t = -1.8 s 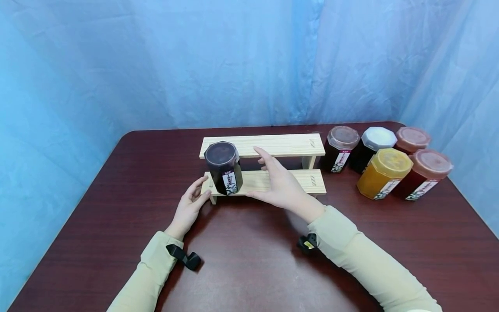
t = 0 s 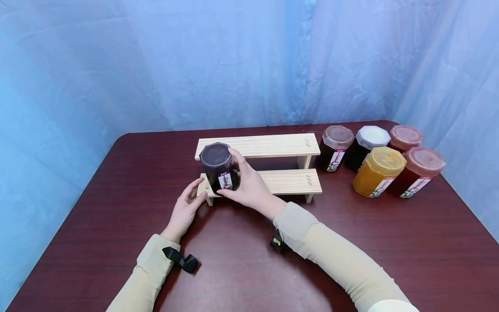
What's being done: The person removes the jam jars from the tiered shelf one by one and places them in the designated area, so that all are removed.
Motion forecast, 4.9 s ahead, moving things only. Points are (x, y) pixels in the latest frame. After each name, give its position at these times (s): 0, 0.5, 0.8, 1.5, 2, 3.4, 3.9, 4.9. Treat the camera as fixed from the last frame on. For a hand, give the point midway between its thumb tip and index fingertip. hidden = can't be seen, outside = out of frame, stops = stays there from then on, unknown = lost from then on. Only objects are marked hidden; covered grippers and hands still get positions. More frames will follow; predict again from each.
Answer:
dark purple jam jar: (219, 169) (219, 169) (219, 169) (220, 169) (219, 170) (231, 176) (235, 178) (256, 182)
right hand: (228, 170) (228, 171) (228, 171) (228, 171) (228, 171) (239, 179) (244, 181) (266, 183)

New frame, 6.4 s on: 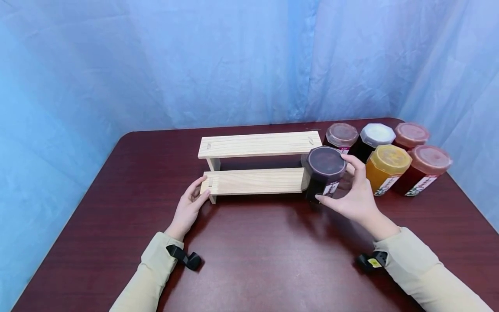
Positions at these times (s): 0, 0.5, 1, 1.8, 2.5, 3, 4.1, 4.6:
dark purple jam jar: (323, 174) (339, 174) (351, 172) (349, 181) (348, 184) (355, 188) (352, 180) (350, 176)
right hand: (333, 178) (350, 177) (362, 175) (357, 177) (356, 182) (360, 186) (362, 178) (360, 174)

